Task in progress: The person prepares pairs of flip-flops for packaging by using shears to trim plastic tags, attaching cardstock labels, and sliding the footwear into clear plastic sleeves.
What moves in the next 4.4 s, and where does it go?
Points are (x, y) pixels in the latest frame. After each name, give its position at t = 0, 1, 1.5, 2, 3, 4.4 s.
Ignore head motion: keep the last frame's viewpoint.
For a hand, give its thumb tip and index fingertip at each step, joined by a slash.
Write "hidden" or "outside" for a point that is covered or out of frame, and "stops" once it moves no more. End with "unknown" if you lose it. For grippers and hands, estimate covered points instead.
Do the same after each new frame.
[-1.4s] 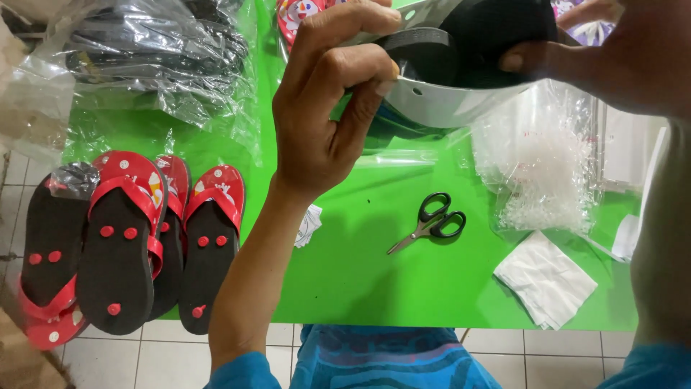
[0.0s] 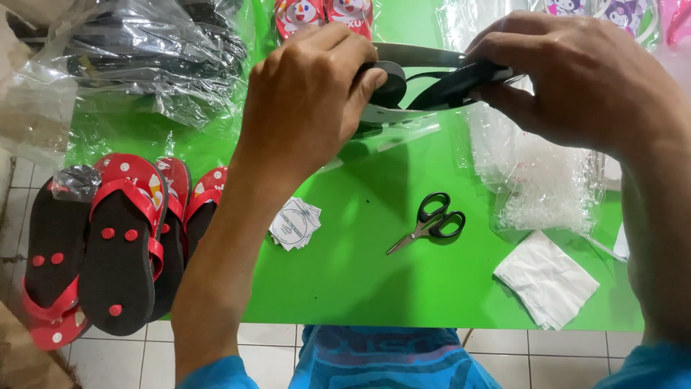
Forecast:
clear plastic sleeve with white header: (405, 113) (386, 114) (392, 111) (439, 133) (403, 157) (389, 147)
black Spider-Man flip-flop: (383, 86) hidden hidden hidden (342, 166) (352, 179)
black Spider-Man flip-flop: (453, 86) (432, 95) (423, 100) (509, 54) (381, 116) (353, 123)
left hand: (381, 76)/(365, 64) (427, 70)/(399, 81) (426, 42)/(406, 43) (477, 39)/(476, 43) (432, 165)/(415, 133) (492, 174)/(494, 155)
right hand: (482, 85)/(468, 56) (447, 85)/(436, 72) (435, 82)/(427, 80) (443, 120)/(447, 110) (450, 186)/(429, 161) (472, 158)/(470, 156)

